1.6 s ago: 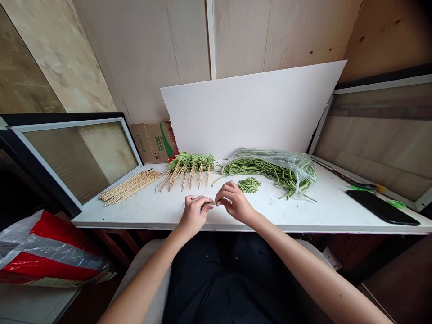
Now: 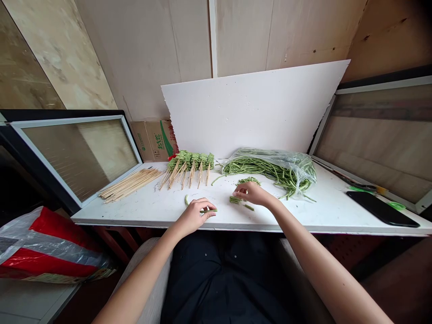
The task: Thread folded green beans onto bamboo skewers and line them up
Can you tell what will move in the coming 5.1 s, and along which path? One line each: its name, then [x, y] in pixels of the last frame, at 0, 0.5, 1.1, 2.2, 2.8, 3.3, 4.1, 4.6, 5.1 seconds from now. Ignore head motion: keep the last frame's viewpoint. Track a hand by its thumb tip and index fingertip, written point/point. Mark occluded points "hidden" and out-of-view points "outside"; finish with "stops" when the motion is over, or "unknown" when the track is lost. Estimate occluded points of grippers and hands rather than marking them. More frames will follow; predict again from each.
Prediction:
left hand: [216, 212]/[217, 210] [218, 213]/[217, 201] [214, 209]/[214, 210] [218, 213]/[217, 214] [215, 212]/[218, 208] [216, 209]/[216, 200] [216, 209]/[216, 209] stops
right hand: [233, 195]/[236, 197] [214, 210]/[216, 210] [216, 213]/[216, 207] [244, 193]/[249, 197] [234, 192]/[235, 195] [212, 213]/[209, 209] [214, 210]/[214, 207] [215, 205]/[215, 206] [214, 210]/[214, 207]

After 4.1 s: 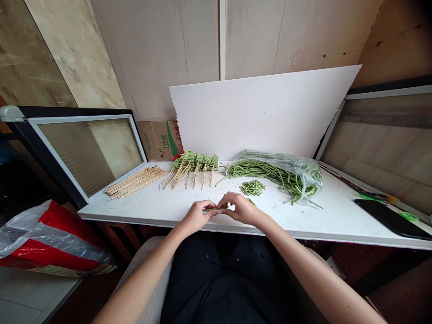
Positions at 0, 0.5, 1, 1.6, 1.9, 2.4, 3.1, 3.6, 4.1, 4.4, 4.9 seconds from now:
short green bean piece: hidden hidden hidden hidden hidden [245, 194] [251, 200] [248, 203] hidden hidden hidden
left hand: [221, 210]/[220, 210] [219, 209]/[217, 208] [220, 210]/[219, 210] [216, 214]/[219, 215] [213, 215]/[220, 217] [215, 216]/[218, 217] [220, 219]/[220, 219] [221, 220]/[221, 219] [220, 218]/[221, 213] stops
right hand: [218, 211]/[218, 209] [220, 207]/[219, 207] [218, 212]/[219, 209] [222, 210]/[218, 212] [222, 211]/[218, 215] [237, 194]/[238, 196] [247, 199]/[250, 202] [241, 197]/[244, 199] [225, 222]/[222, 216] [218, 220]/[218, 217] [218, 215]/[214, 214]

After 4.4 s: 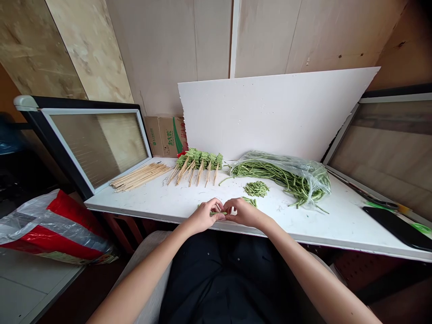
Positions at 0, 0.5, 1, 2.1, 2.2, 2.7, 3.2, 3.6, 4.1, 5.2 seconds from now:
left hand: [224, 216]/[223, 209] [226, 215]/[224, 206] [225, 213]/[223, 210] [224, 216]/[223, 213] [224, 216]/[223, 213] [224, 217]/[223, 214] [223, 210]/[222, 210] [222, 209]/[222, 208] [220, 207]/[220, 206] [218, 209]/[223, 214]
right hand: [222, 218]/[222, 216] [222, 214]/[218, 212] [224, 211]/[220, 210] [223, 214]/[219, 213] [223, 214]/[219, 213] [223, 215]/[219, 214] [224, 210]/[222, 208] [220, 211]/[221, 207] [222, 206]/[222, 205] [228, 203]/[227, 206]

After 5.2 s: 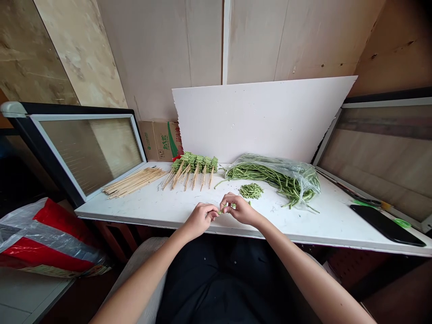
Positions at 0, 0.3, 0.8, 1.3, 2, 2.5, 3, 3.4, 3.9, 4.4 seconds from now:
short green bean piece: [226, 207] [256, 185] [247, 200] hidden hidden hidden hidden hidden hidden hidden
left hand: [213, 212]/[218, 217] [213, 210]/[214, 212] [216, 211]/[216, 214] [210, 208]/[219, 204] [215, 208]/[215, 206] [209, 214]/[219, 218] [212, 212]/[218, 214] [215, 214]/[218, 214] [212, 209]/[220, 204] [217, 213]/[219, 206]
right hand: [223, 205]/[222, 209] [247, 185]/[248, 186] [242, 196]/[247, 202] [239, 187]/[240, 191] [217, 207]/[216, 205] [221, 209]/[217, 216] [234, 192]/[236, 194] [241, 195]/[249, 201] [232, 198]/[235, 202] [217, 209]/[218, 207]

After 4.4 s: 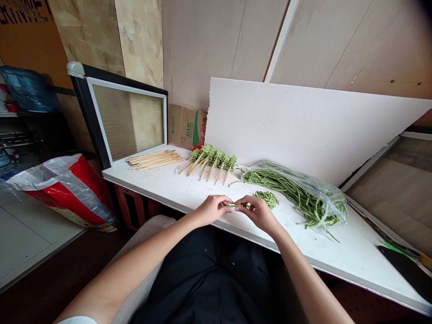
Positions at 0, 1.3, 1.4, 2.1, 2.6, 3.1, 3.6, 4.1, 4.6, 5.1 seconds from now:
left hand: [232, 210]/[235, 204] [233, 209]/[231, 208] [233, 210]/[231, 209] [234, 213]/[233, 207] [236, 216]/[234, 205] [234, 211]/[233, 207] [228, 210]/[231, 211] [231, 211]/[229, 219] [236, 211]/[228, 220] [231, 205]/[228, 213]
right hand: [235, 207]/[234, 206] [258, 198]/[261, 203] [258, 200]/[263, 205] [255, 200]/[260, 208] [235, 208]/[234, 212] [234, 208]/[235, 207] [237, 208]/[229, 209] [237, 206]/[229, 210] [235, 207]/[235, 210] [260, 197]/[261, 201]

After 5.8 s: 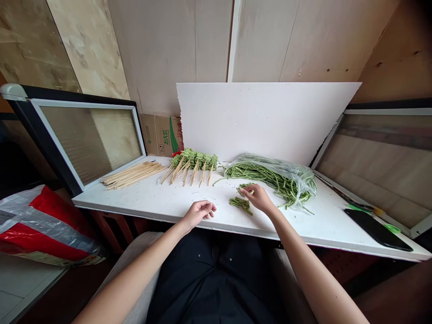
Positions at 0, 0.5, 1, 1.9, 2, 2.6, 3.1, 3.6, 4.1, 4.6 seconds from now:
long green bean: [209, 212] [213, 208] [210, 206] [216, 198] [215, 198] [214, 200] stops
left hand: [215, 204]/[215, 211] [216, 206]/[217, 207] [209, 202]/[211, 205] [120, 190]/[121, 186] [124, 190]/[124, 186] [130, 186]/[131, 185] [128, 188]/[136, 187] [128, 189]/[135, 187] [129, 187]/[132, 190] [125, 189]/[130, 190]
right hand: [239, 189]/[240, 194] [210, 211]/[209, 204] [213, 207]/[210, 206] [215, 199]/[217, 203] [214, 199]/[216, 203] [212, 201]/[215, 204] [211, 203]/[215, 207] stops

